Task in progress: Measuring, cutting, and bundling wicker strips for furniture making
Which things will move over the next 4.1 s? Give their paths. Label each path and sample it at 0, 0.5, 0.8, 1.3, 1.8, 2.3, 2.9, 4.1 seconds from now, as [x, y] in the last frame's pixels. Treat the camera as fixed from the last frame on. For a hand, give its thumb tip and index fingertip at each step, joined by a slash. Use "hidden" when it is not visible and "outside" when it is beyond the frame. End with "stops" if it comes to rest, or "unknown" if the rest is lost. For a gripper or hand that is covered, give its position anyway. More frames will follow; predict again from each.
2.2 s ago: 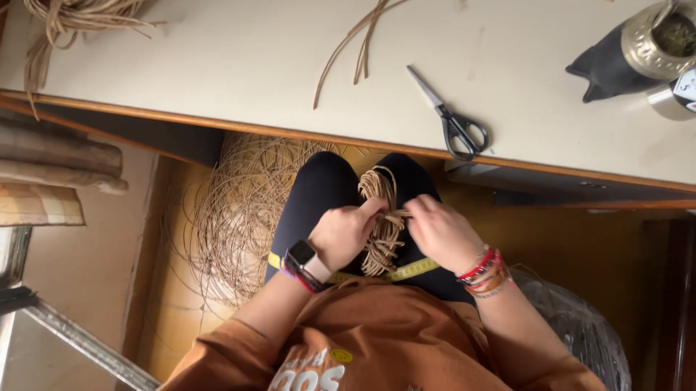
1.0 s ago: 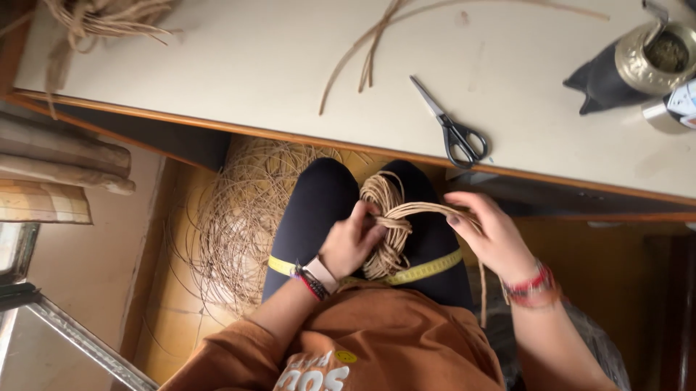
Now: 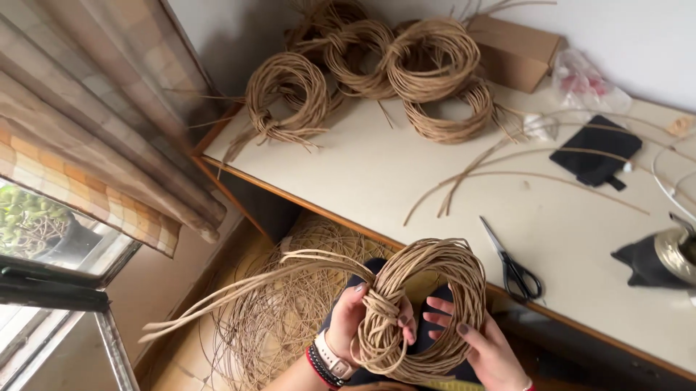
tied coil of wicker strips: [424, 310] [423, 231] [371, 147] [348, 128] [348, 128] [385, 131] [424, 243] [424, 243]
yellow measuring tape: [446, 384] [446, 384] [446, 384] [446, 384] [446, 384] [446, 384] [511, 386] [457, 382]
long wicker strand: hidden hidden hidden hidden hidden hidden [586, 378] outside
left hand: [367, 288]/[401, 304] [364, 255]/[355, 241] [350, 191]/[346, 186] [383, 167]/[388, 153] [433, 235]/[435, 208] [399, 200]/[401, 171] outside outside
right hand: [459, 322]/[449, 292] [458, 233]/[471, 208] [435, 199]/[460, 164] [404, 199]/[416, 163] [498, 301]/[513, 264] [492, 310]/[503, 276] outside/[599, 389] outside

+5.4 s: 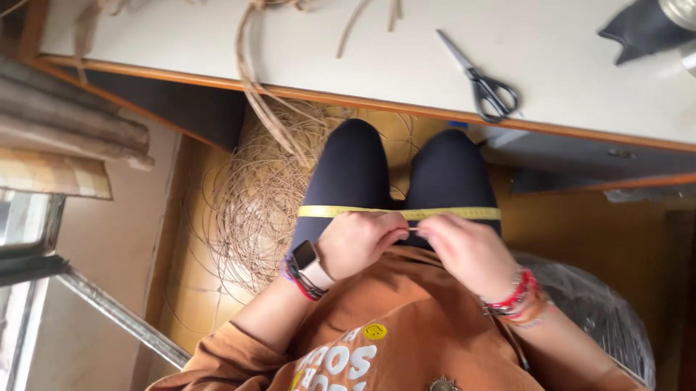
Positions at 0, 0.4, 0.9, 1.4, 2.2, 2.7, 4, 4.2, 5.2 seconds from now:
yellow measuring tape: [405, 214] [405, 214] [405, 214] [392, 223] [425, 246] [426, 240] [396, 228] [394, 225] [387, 222]
long wicker strand: [413, 229] [410, 229] [411, 227] [415, 209] [468, 210] [467, 207] [393, 226] [390, 222] [387, 218]
left hand: [405, 231]/[403, 231] [404, 231]/[398, 233] [399, 222]/[401, 229] [363, 210]/[354, 206] [396, 243]/[399, 251] [366, 231]/[365, 229] [359, 228]/[357, 217] [372, 228]/[372, 215] [277, 185]/[277, 183]
right hand: [427, 235]/[418, 229] [416, 232]/[410, 235] [425, 227]/[418, 229] [435, 222]/[426, 220] [494, 229]/[481, 217] [480, 225]/[483, 225] [433, 241]/[431, 251] [424, 235]/[423, 246] [501, 252]/[493, 260]

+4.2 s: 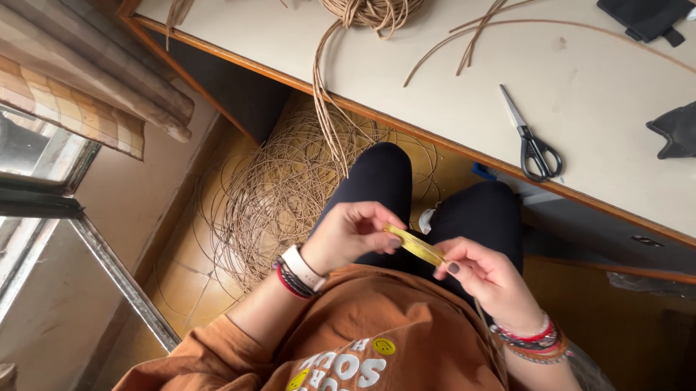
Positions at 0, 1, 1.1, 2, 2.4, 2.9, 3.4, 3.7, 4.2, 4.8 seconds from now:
yellow measuring tape: [415, 247] [409, 240] [399, 243] [431, 265] [461, 287] [449, 274] [492, 299] [482, 287] [470, 283] [405, 252]
long wicker strand: [418, 243] [409, 238] [400, 237] [412, 249] [454, 279] [441, 267] [479, 294] [473, 283] [456, 278] [494, 282]
left hand: [399, 244]/[402, 231] [311, 179]/[312, 177] [300, 181]/[301, 181] [320, 223]/[309, 238] [449, 277]/[445, 280] [348, 239]/[348, 240] [473, 290]/[466, 291] [429, 269]/[421, 272] [421, 266]/[411, 270] [492, 284]/[488, 282]
right hand: [449, 264]/[444, 275] [514, 301]/[504, 306] [501, 292]/[493, 299] [541, 305]/[529, 314] [466, 279]/[454, 282] [539, 306]/[532, 309] [491, 300]/[483, 298] [533, 306]/[525, 303] [497, 295]/[488, 292] [504, 290]/[495, 284]

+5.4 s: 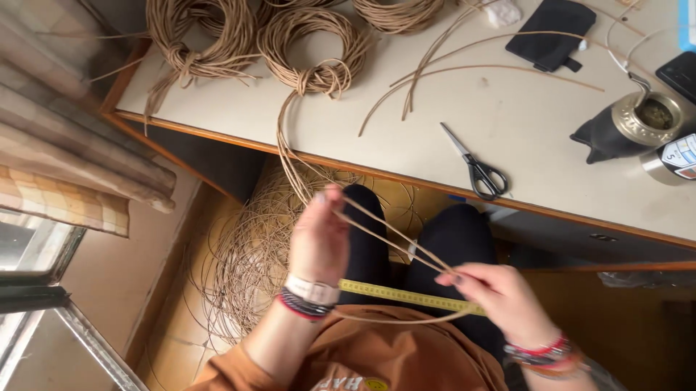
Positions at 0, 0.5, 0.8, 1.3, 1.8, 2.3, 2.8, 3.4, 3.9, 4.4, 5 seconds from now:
long wicker strand: [394, 239] [451, 300] [423, 246] [437, 281] [425, 291] [423, 273] [413, 234] [383, 246] [392, 275] [404, 241] [407, 255]
left hand: [326, 197]/[332, 191] [453, 295]/[458, 254] [333, 241]/[340, 239] [407, 287]/[409, 289] [441, 310]/[445, 245] [383, 280]/[385, 236] [406, 238]/[426, 244] [304, 168]/[301, 176] [294, 231]/[285, 210] [313, 235]/[307, 238] [318, 257]/[321, 254]
right hand: [456, 279]/[439, 279] [455, 288]/[466, 300] [547, 280]/[531, 289] [460, 288]/[454, 296] [442, 282]/[453, 295] [479, 283]/[472, 293] [430, 256]/[425, 279] [428, 273]/[429, 293] [458, 284]/[465, 292] [528, 274]/[545, 294] [495, 278]/[512, 292]

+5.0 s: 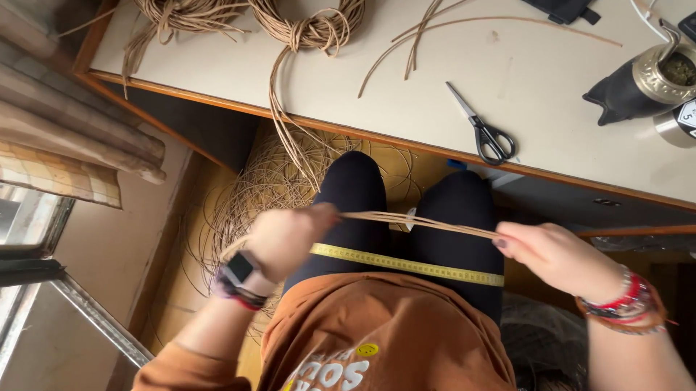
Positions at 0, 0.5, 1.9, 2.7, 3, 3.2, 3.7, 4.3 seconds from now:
long wicker strand: [411, 220] [431, 228] [391, 237] [420, 235] [431, 239] [420, 234] [436, 244] [411, 232]
left hand: [320, 224]/[323, 221] [441, 234]/[437, 221] [365, 273]/[338, 283] [397, 274]/[397, 190] [384, 252]/[393, 249] [348, 235]/[326, 236] [399, 258]/[402, 253] [348, 241]/[352, 236]
right hand: [501, 243]/[517, 256] [443, 239]/[432, 236] [460, 249]/[478, 258] [469, 251]/[479, 260] [474, 254]/[497, 261] [503, 256]/[525, 265] [489, 246]/[460, 223] [479, 240]/[477, 205]

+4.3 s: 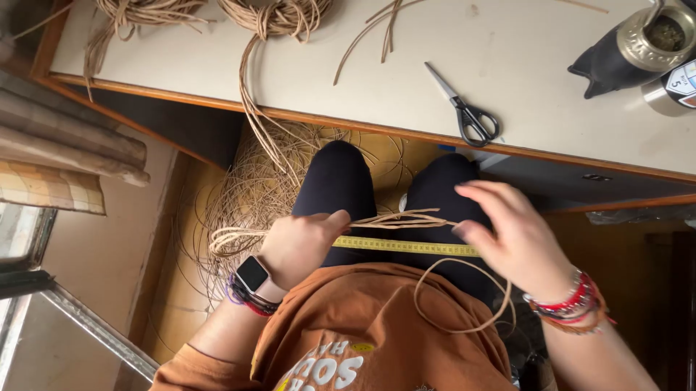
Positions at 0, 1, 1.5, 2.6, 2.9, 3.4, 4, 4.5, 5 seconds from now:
long wicker strand: [397, 220] [403, 188] [398, 188] [410, 241] [409, 207] [422, 238] [407, 213] [428, 197] [372, 172]
black-handled scissors: [464, 111] [464, 111] [464, 111] [464, 111] [464, 111] [464, 111] [464, 111] [464, 111] [470, 130]
left hand: [334, 234]/[337, 228] [406, 197]/[415, 225] [406, 196]/[422, 218] [422, 256]/[418, 191] [316, 218]/[327, 202] [434, 246]/[429, 209] [325, 218]/[326, 209] [424, 210]/[414, 211] [366, 179]/[369, 191]
right hand: [464, 225]/[461, 189] [465, 183]/[444, 203] [413, 199]/[432, 183] [424, 245]/[435, 252] [495, 225]/[513, 236] [426, 244]/[421, 243] [505, 232]/[522, 246] [474, 168]/[469, 155] [478, 159]/[490, 135]

